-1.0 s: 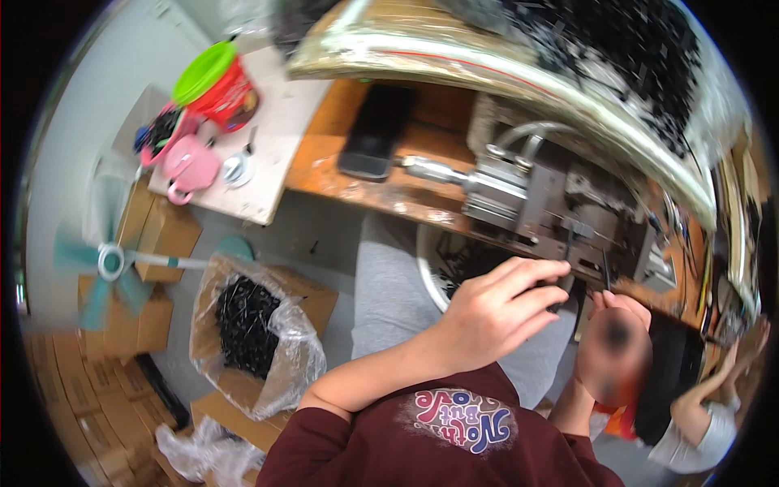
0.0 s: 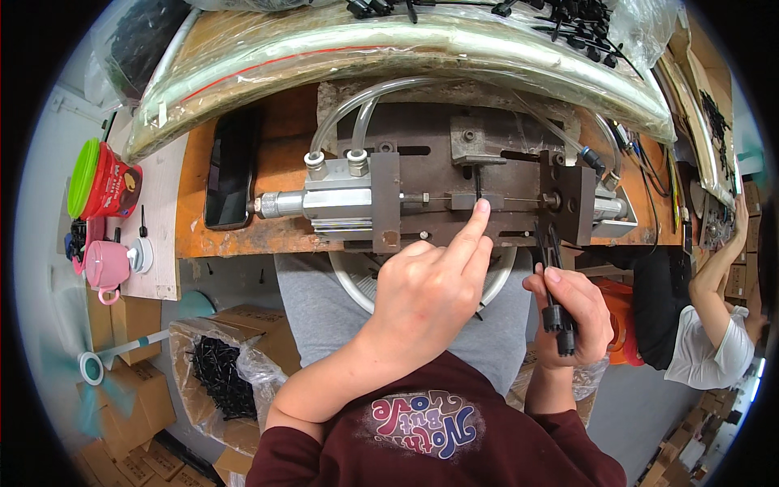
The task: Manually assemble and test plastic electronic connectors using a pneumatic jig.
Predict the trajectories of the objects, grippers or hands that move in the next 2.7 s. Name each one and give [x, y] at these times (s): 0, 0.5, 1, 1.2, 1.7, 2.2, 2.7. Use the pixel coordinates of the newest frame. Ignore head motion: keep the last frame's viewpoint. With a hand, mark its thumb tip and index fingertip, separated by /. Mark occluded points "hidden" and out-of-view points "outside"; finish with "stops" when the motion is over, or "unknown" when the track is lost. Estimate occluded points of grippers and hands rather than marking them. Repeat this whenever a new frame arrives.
black plastic connector with long stem: [478, 195] [477, 240] hidden hidden hidden hidden hidden
black plastic connector with long stem: hidden [497, 240] [477, 194] [477, 193] hidden hidden hidden
black plastic connector with long stem: hidden hidden hidden [552, 300] [494, 237] [478, 193] [477, 192]
bunch of black stemmed connectors: [554, 290] [542, 295] [559, 301] [573, 288] [568, 279] [574, 265] [540, 241]
left hand: [474, 268]/[477, 244] [476, 310]/[492, 278] [471, 271]/[477, 247] [472, 268]/[478, 244] [477, 313]/[491, 285] [474, 264]/[474, 247] [472, 269]/[475, 247]
right hand: [525, 284]/[547, 268] [516, 274]/[533, 260] [528, 277]/[561, 274] [534, 275]/[555, 276] [514, 275]/[551, 261] [521, 291]/[572, 270] [506, 281]/[529, 261]

